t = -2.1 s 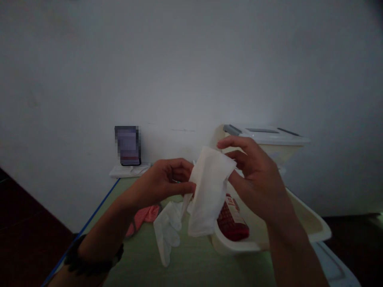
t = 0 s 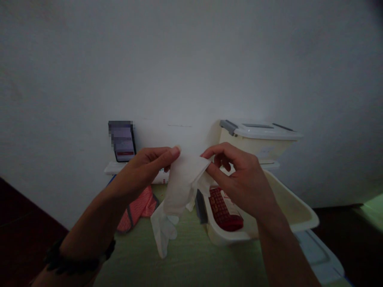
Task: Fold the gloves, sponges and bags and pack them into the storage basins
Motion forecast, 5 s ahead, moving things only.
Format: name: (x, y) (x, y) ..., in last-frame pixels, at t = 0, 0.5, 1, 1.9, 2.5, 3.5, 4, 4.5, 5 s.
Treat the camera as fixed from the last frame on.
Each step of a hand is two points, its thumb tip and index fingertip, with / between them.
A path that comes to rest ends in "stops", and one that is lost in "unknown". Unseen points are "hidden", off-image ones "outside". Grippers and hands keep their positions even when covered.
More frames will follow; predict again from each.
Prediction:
white rubber glove: (186, 180) (188, 177) (190, 177) (192, 182) (198, 179) (197, 175) (161, 221) (152, 224) (155, 227)
left hand: (180, 152)/(179, 173) (184, 168)/(188, 167) (184, 170)/(189, 168) (183, 169)/(190, 166) (191, 172)/(178, 153) (199, 193)/(202, 194) (172, 226)/(179, 220) (146, 252)/(162, 231) (161, 222)/(164, 206)
right hand: (207, 164)/(204, 161) (206, 164)/(197, 158) (206, 161)/(202, 152) (207, 161)/(208, 155) (205, 155)/(203, 154) (204, 155)/(201, 153) (167, 189)/(159, 180) (160, 196)/(156, 187) (159, 205)/(157, 200)

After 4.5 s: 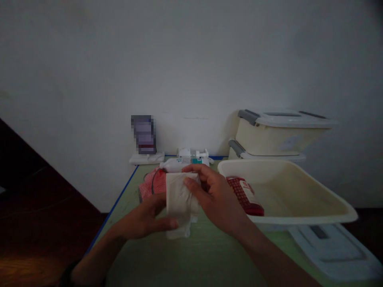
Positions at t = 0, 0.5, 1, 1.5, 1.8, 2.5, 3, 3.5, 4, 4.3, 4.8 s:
white rubber glove: (180, 204) (182, 209) (174, 188) (185, 227) (189, 239) (190, 244) (188, 228) (186, 225) (187, 224) (186, 224) (186, 221)
left hand: (179, 226)/(188, 212) (186, 205)/(186, 192) (176, 194)/(178, 186) (170, 211)/(181, 215) (185, 217)/(189, 221) (185, 226)/(195, 232) (166, 228)/(180, 225) (181, 216)/(176, 225) (181, 216)/(175, 224) (180, 217)/(174, 222) (179, 238)/(187, 228)
right hand: (186, 181)/(181, 173) (184, 189)/(181, 185) (181, 188)/(170, 183) (192, 251)/(183, 252) (198, 267)/(187, 270) (200, 273)/(189, 274) (197, 240)/(191, 238) (192, 215)/(188, 215) (190, 221)/(189, 220) (194, 237)/(190, 236) (196, 226)/(188, 227)

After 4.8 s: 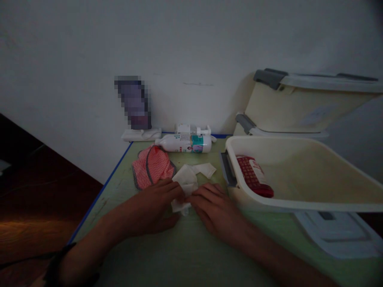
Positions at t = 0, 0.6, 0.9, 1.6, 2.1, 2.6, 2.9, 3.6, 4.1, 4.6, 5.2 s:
white rubber glove: (183, 199) (187, 191) (186, 189) (184, 195) (184, 195) (182, 194) (181, 194) (180, 194) (183, 199) (185, 193) (186, 190)
left hand: (174, 216)/(183, 206) (188, 190)/(182, 188) (185, 183)/(183, 181) (192, 198)/(187, 198) (193, 197)/(191, 189) (191, 192)/(188, 193) (191, 190)/(187, 191) (191, 194)/(188, 192) (192, 201)/(185, 188) (192, 207)/(191, 202) (189, 187)/(188, 188)
right hand: (193, 205)/(185, 205) (194, 193)/(193, 188) (212, 183)/(197, 178) (196, 194)/(204, 195) (196, 194)/(204, 197) (195, 195)/(198, 199) (194, 197)/(195, 199) (197, 193)/(195, 200) (191, 197)/(189, 195) (196, 191)/(191, 188) (191, 199)/(189, 191)

